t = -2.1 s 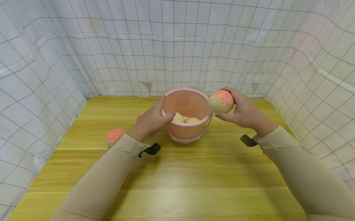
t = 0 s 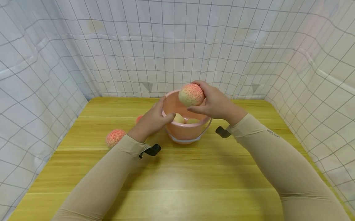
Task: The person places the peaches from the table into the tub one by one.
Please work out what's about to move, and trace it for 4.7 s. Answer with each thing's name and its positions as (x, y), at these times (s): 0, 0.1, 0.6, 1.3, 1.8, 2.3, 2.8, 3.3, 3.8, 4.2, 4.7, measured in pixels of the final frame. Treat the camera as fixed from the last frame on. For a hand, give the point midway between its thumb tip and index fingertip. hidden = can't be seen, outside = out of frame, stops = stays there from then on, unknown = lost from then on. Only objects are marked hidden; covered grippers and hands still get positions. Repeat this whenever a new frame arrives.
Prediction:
red-speckled peach: (191, 95) (191, 96) (190, 96) (184, 121) stops
left hand: (165, 104) (165, 103) (165, 104) (165, 104) (165, 104) (165, 104) (166, 103) (166, 102) (147, 106) (125, 109) (104, 117)
right hand: (183, 98) (183, 98) (183, 99) (187, 93) (195, 100) (198, 102) stops

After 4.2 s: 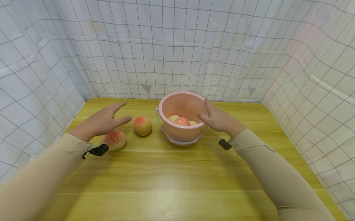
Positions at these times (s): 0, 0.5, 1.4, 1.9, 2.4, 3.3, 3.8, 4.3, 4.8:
red-speckled peach: (115, 140) (115, 140) (115, 140) (115, 140) (114, 140) (114, 133) (115, 123) (125, 111) (140, 103)
left hand: (125, 109) (103, 117) (106, 137) (109, 141) (112, 140) (112, 134) (115, 124) (124, 112) (139, 104)

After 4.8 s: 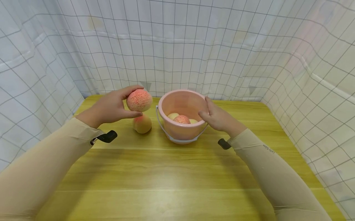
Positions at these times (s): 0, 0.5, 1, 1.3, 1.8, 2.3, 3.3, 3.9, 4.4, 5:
red-speckled peach: (139, 101) (158, 96) (171, 96) (176, 96) (181, 99) (186, 109) stops
left hand: (138, 102) (156, 98) (169, 98) (174, 99) (178, 100) (179, 99) (167, 99) (145, 100) (136, 109) (137, 118)

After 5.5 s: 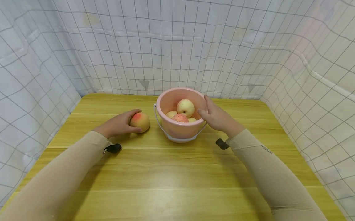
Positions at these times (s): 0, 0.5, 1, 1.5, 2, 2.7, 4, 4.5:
smooth yellow peach with a red tip: (140, 122) (140, 122) (140, 122) (140, 122) (139, 122) (139, 122) (135, 118) (132, 111)
left hand: (137, 120) (137, 121) (137, 121) (137, 121) (137, 121) (136, 121) (133, 117) (130, 111)

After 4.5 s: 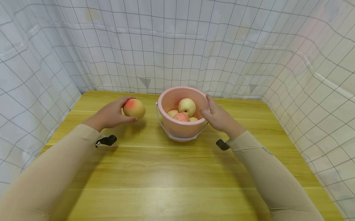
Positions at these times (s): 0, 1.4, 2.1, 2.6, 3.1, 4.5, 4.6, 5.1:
smooth yellow peach with a red tip: (134, 109) (131, 92) (134, 92) (136, 91) (142, 90) (169, 94) (170, 94) (174, 96)
left hand: (131, 109) (128, 93) (132, 94) (134, 93) (140, 91) (166, 95) (168, 96) (171, 97)

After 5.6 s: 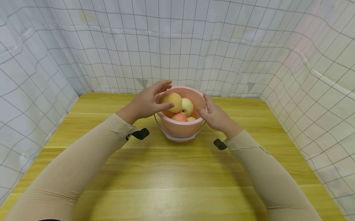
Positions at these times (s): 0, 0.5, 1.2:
left hand: (168, 94) (165, 92) (154, 93)

